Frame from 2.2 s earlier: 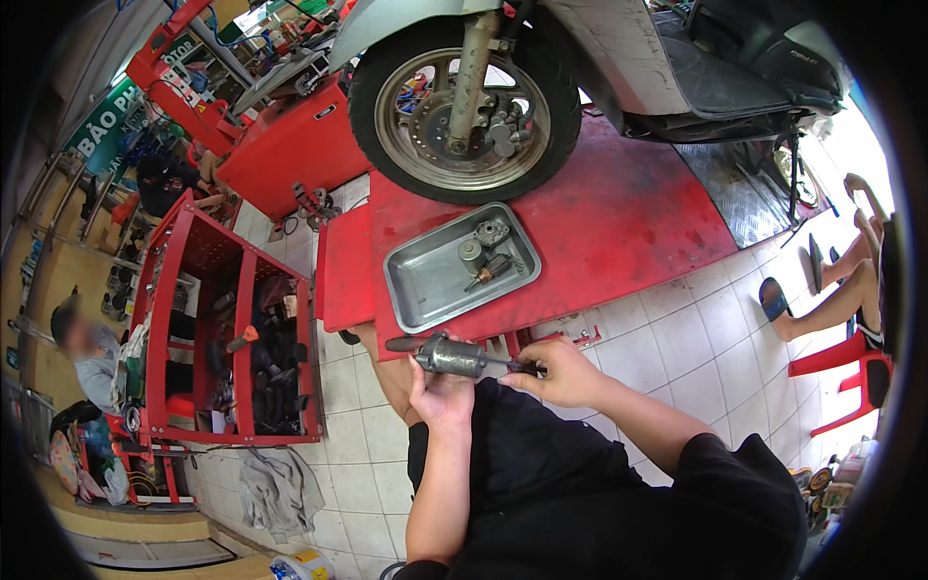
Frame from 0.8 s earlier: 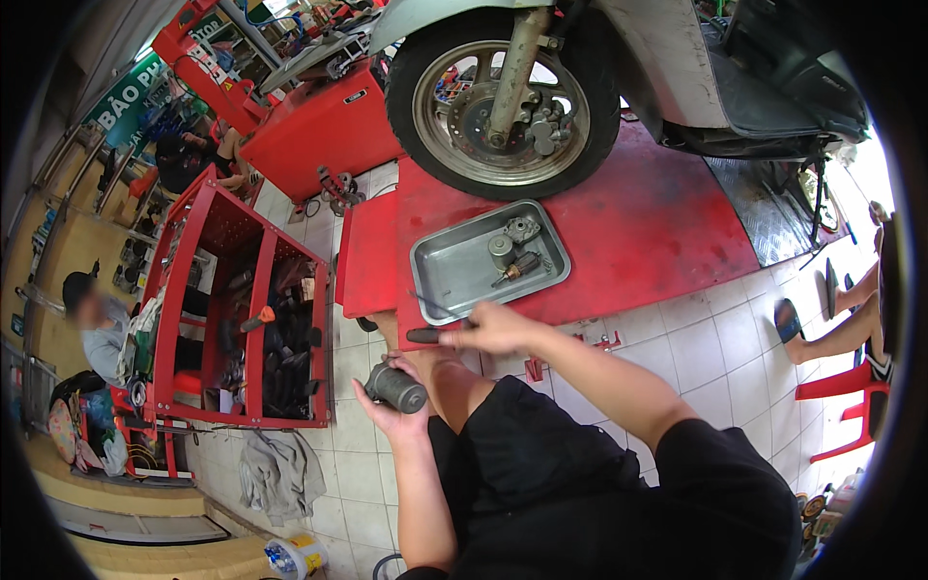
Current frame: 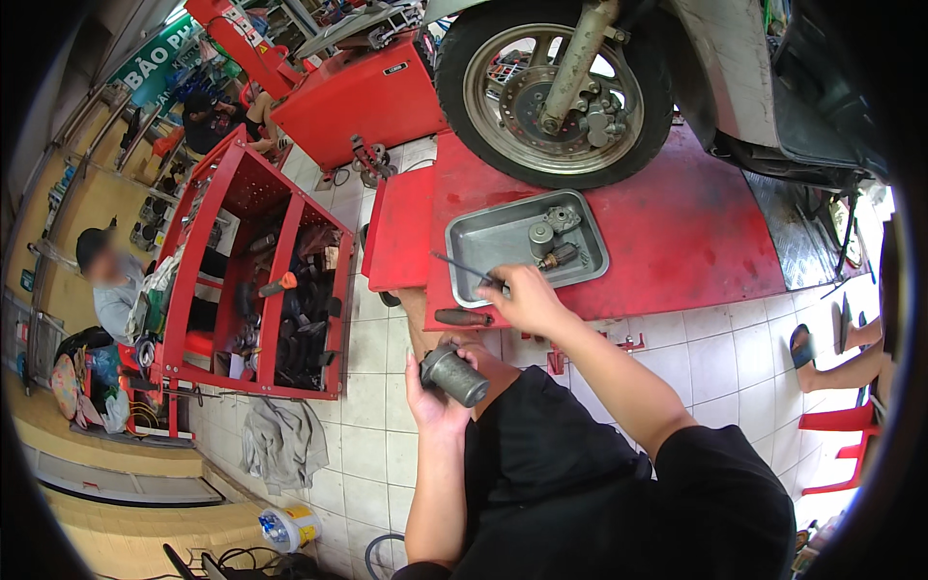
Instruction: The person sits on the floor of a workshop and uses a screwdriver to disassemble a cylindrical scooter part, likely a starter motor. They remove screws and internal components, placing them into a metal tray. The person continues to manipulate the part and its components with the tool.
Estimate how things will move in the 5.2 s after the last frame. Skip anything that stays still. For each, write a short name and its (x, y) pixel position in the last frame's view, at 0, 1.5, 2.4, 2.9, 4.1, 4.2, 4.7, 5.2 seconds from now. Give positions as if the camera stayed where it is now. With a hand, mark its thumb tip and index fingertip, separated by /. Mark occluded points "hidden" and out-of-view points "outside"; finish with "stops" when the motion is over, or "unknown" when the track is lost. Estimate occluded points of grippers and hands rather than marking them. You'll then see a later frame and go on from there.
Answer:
cylindrical grey starter motor: (454, 376) (479, 367) (485, 366) (486, 367) (491, 369) stops
black-handled long screwdriver: (490, 280) (485, 369) (548, 368) (548, 371) (549, 377) stops
left hand: (399, 357)/(445, 340) (447, 352)/(477, 333) (438, 346)/(463, 330) (437, 348)/(463, 331) (445, 347)/(467, 334) stops
right hand: (480, 295)/(490, 287) (489, 377)/(494, 358) (557, 377)/(562, 362) (551, 382)/(559, 364) (548, 380)/(553, 363) (548, 381)/(554, 362) (549, 387)/(553, 367) (550, 389)/(555, 371)

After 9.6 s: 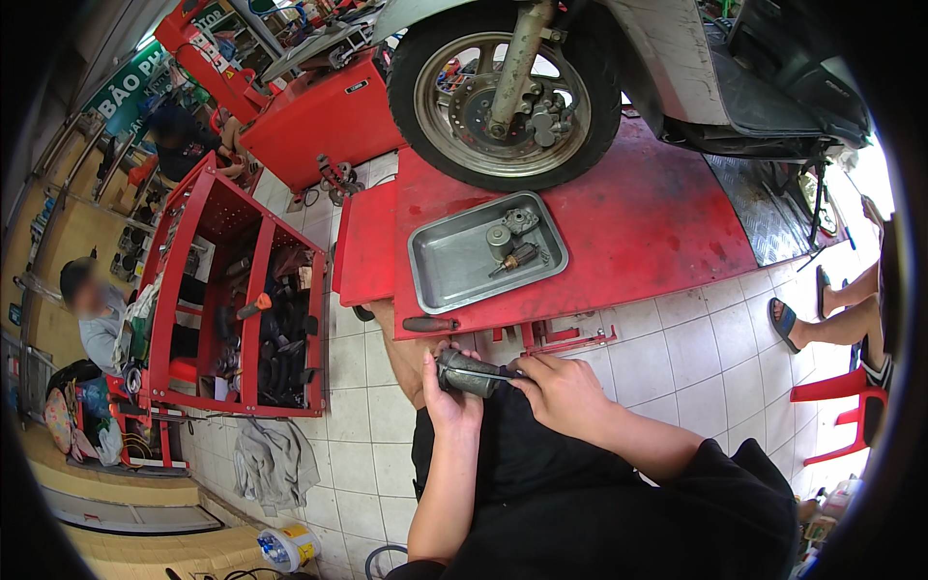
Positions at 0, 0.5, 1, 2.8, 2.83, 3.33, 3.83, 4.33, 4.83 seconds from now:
black-handled long screwdriver: (521, 378) (522, 381) (522, 379) (516, 391) (516, 391) (519, 396) (520, 398) (530, 389) (528, 386)
right hand: (522, 388)/(521, 369) (519, 386)/(520, 370) (520, 385)/(521, 375) (516, 395)/(517, 392) (516, 396)/(517, 394) (516, 396)/(514, 404) (517, 397)/(513, 406) (516, 402)/(524, 377) (501, 402)/(522, 343)

